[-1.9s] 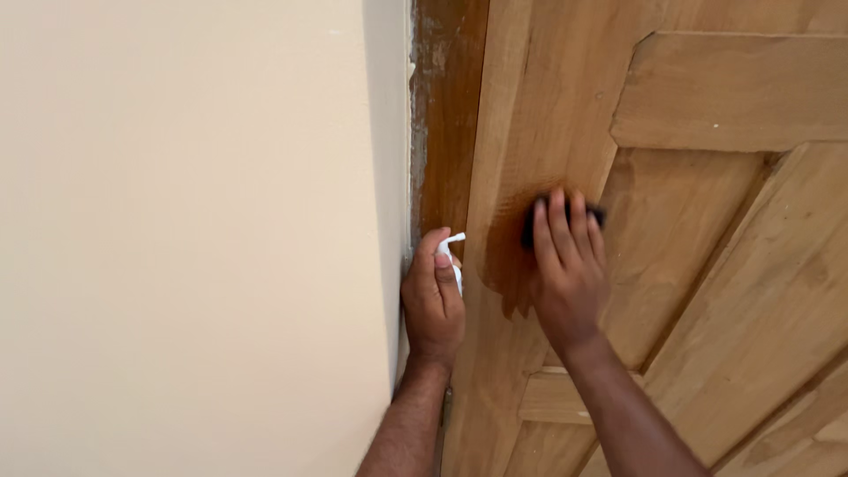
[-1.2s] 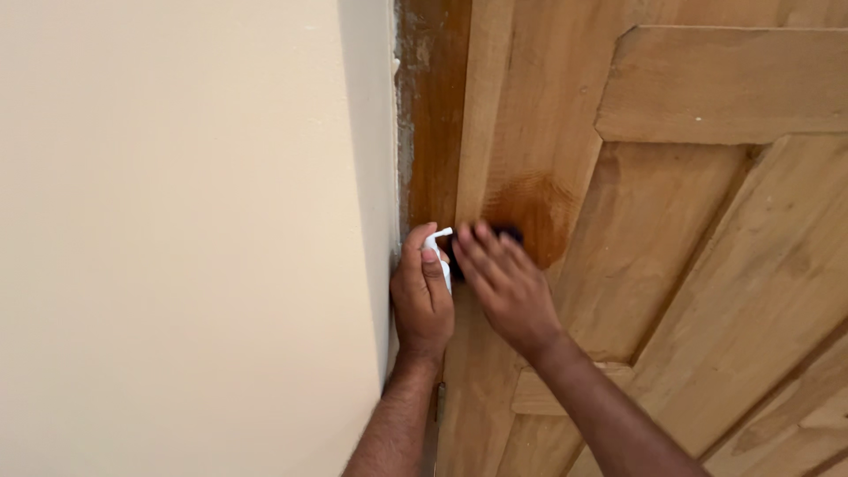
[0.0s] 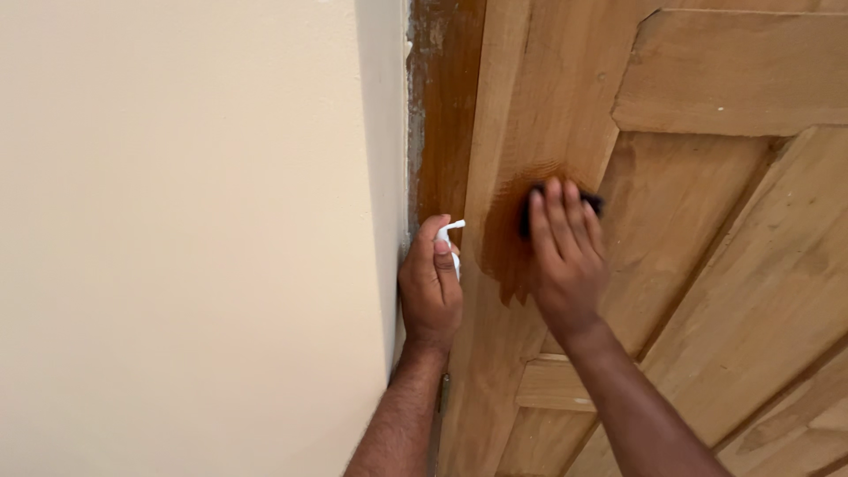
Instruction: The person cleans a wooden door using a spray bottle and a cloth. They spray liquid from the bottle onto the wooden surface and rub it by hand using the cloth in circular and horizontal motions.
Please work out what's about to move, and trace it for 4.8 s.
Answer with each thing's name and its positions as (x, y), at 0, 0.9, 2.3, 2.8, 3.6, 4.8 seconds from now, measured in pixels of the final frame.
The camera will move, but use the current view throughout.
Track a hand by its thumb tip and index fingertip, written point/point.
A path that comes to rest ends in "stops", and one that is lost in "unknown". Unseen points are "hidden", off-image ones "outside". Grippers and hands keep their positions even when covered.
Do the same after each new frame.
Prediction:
white spray bottle: (453, 264) (453, 265) (455, 264) (456, 263) (512, 437) (439, 309)
black cloth: (556, 212) (526, 294) (498, 263) (540, 236) (549, 414) (487, 239)
left hand: (440, 241)/(446, 220) (441, 241)/(447, 221) (445, 240)/(448, 220) (445, 239)/(450, 220) (547, 426)/(530, 380) (456, 275)/(436, 249)
right hand: (547, 241)/(544, 202) (527, 308)/(503, 284) (492, 283)/(476, 257) (528, 262)/(520, 230) (567, 405)/(555, 387) (468, 268)/(479, 245)

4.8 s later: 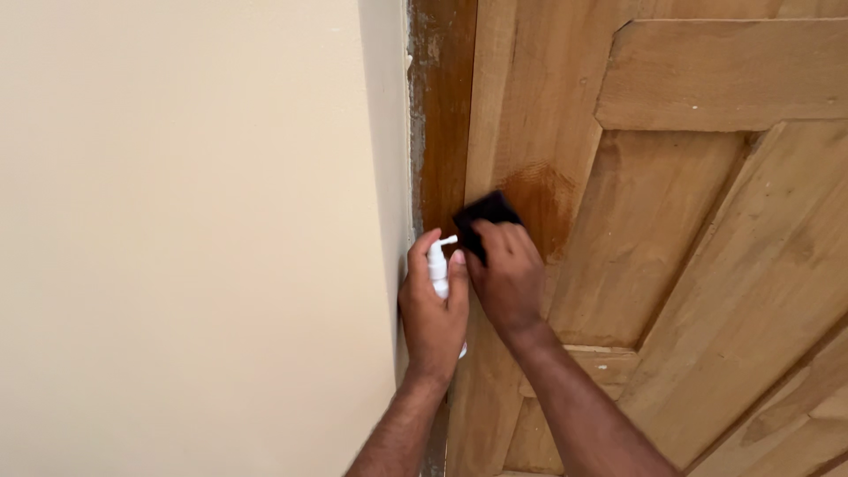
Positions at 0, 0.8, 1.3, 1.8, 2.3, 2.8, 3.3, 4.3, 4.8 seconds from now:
white spray bottle: (441, 286) (435, 284) (442, 251) (441, 250) (439, 245) (431, 274) (437, 279) stops
black cloth: (486, 224) (475, 258) (476, 226) (476, 266) (471, 276) (464, 286) (468, 304) (471, 310) (472, 315)
left hand: (457, 255)/(439, 232) (451, 254)/(431, 233) (438, 235)/(436, 216) (440, 236)/(437, 216) (439, 238)/(435, 220) (432, 267)/(428, 250) (436, 272)/(436, 254) stops
right hand: (469, 252)/(479, 229) (461, 270)/(464, 265) (464, 238)/(470, 241) (470, 290)/(465, 276) (464, 304)/(460, 293) (465, 313)/(455, 296) (477, 328)/(466, 315) (477, 334)/(470, 325) (484, 339)/(474, 328)

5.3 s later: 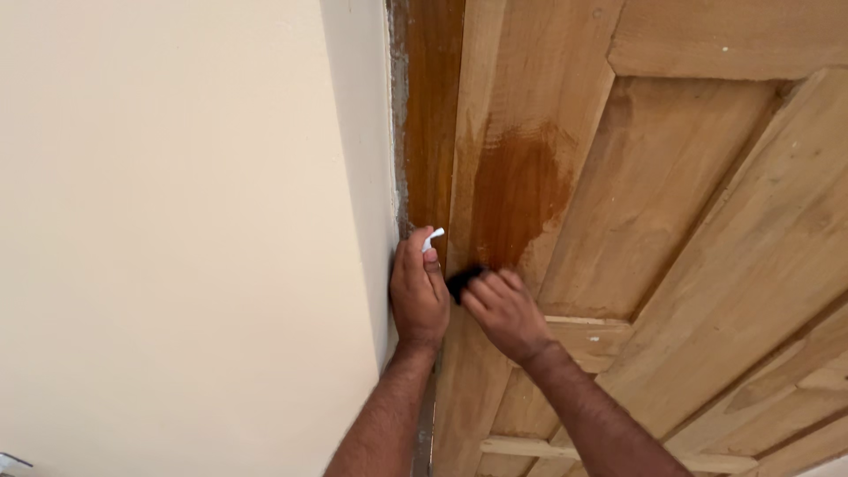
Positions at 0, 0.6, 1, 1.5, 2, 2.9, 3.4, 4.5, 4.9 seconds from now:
white spray bottle: (429, 257) (433, 260) (484, 331) (520, 460) (523, 462) (471, 261) (469, 264) stops
black cloth: (465, 282) (487, 298) (568, 287) (558, 419) (567, 436) (558, 275) (519, 291) (548, 227) (519, 274)
left hand: (429, 246)/(428, 228) (429, 243)/(427, 225) (481, 298)/(479, 269) (548, 457)/(536, 400) (539, 450)/(537, 416) (498, 232)/(485, 229) (491, 235)/(480, 236) stops
right hand: (475, 308)/(468, 296) (502, 324)/(488, 311) (579, 278)/(577, 272) (595, 410)/(572, 393) (604, 428)/(576, 413) (537, 282)/(550, 275) (520, 301)/(521, 286) (561, 249)/(557, 231) (539, 288)/(530, 269)

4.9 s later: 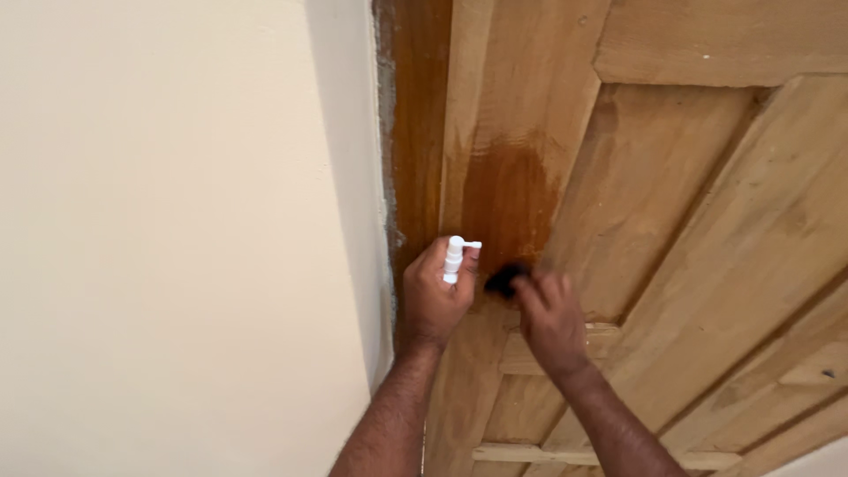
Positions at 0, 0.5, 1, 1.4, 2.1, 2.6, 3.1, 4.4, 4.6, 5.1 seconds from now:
white spray bottle: (450, 276) (448, 278) (448, 277) (446, 276) (417, 278) (415, 279) (416, 280) (421, 280) stops
black cloth: (507, 281) (491, 310) (502, 300) (499, 315) (505, 256) (484, 256) (457, 255) (485, 302) (486, 239) (506, 242)
left hand: (475, 248)/(464, 245) (472, 248)/(464, 250) (473, 248)/(464, 248) (468, 250)/(463, 250) (436, 249)/(428, 257) (435, 250)/(427, 259) (435, 250)/(427, 260) (442, 251)/(432, 261) stops
right hand: (529, 295)/(519, 276) (512, 323)/(499, 302) (521, 313)/(508, 296) (524, 330)/(506, 308) (527, 277)/(514, 259) (511, 282)/(497, 262) (479, 282)/(466, 259) (507, 316)/(488, 302) (511, 266)/(496, 247) (532, 270)/(520, 248)

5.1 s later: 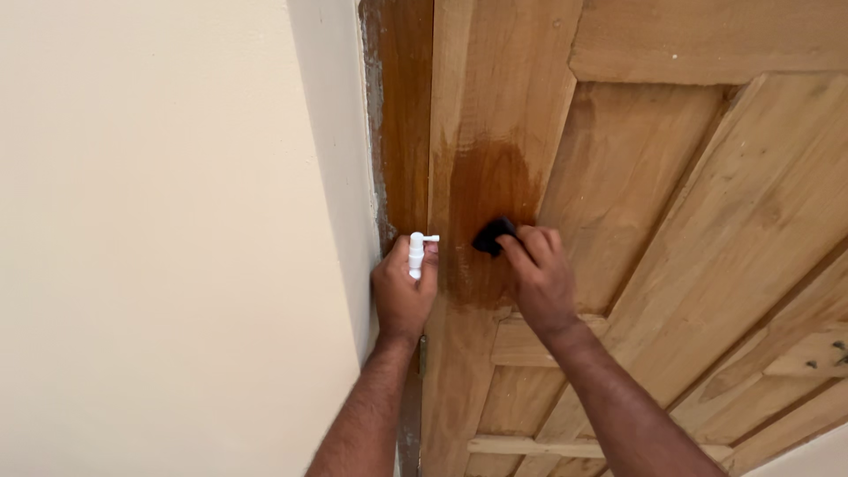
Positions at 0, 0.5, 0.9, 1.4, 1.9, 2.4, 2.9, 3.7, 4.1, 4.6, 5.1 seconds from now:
white spray bottle: (415, 272) (434, 308) (506, 430) outside outside outside outside (514, 268) stops
black cloth: (494, 237) (566, 304) (588, 408) (582, 461) outside outside outside (587, 298) (545, 280) (547, 295) (535, 282)
left hand: (433, 243)/(423, 257) (460, 286)/(439, 252) (542, 427)/(506, 367) outside/(529, 436) outside/(543, 444) outside/(547, 463) outside/(548, 460) (536, 253)/(512, 231) (521, 248)/(503, 227) stops
right hand: (520, 264)/(507, 243) (572, 299)/(569, 290) (614, 403)/(596, 383) (593, 456)/(576, 441) outside/(569, 452) outside/(578, 456) (610, 476)/(579, 460) (591, 282)/(598, 283) (533, 289)/(536, 273) (541, 308)/(550, 293) (534, 299)/(541, 283)

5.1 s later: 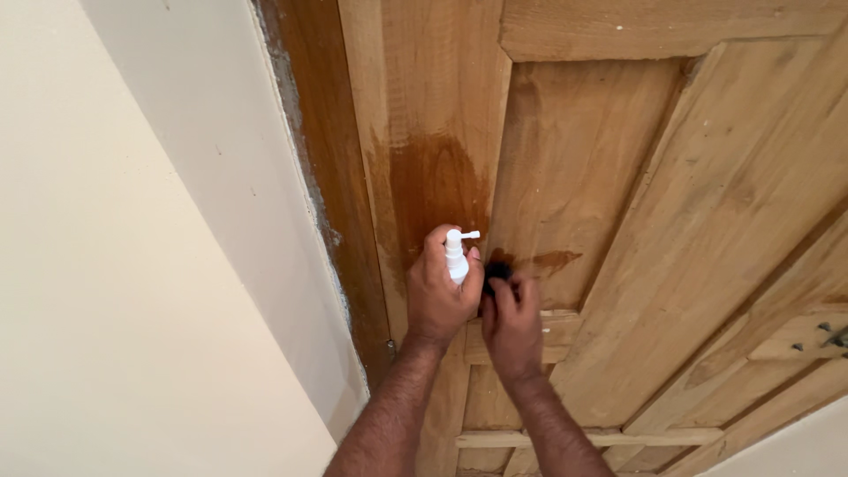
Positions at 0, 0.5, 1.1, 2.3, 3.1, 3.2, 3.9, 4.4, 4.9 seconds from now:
white spray bottle: (458, 269) (456, 268) (458, 269) (456, 272) (555, 418) (557, 421) (459, 251) stops
black cloth: (496, 280) (503, 294) (569, 262) (591, 303) (589, 419) (594, 421) (592, 303) (585, 290) (578, 287)
left hand: (472, 252)/(453, 228) (472, 250)/(454, 227) (472, 252)/(455, 228) (473, 254)/(455, 226) (554, 419)/(565, 381) (554, 423)/(570, 390) (473, 236)/(455, 201) stops
right hand: (495, 298)/(501, 281) (501, 310)/(503, 291) (559, 276)/(565, 256) (580, 309)/(589, 297) (616, 416)/(605, 391) (615, 418)/(602, 397) (575, 312)/(586, 300) (569, 298)/(581, 279) (555, 300)/(571, 283)

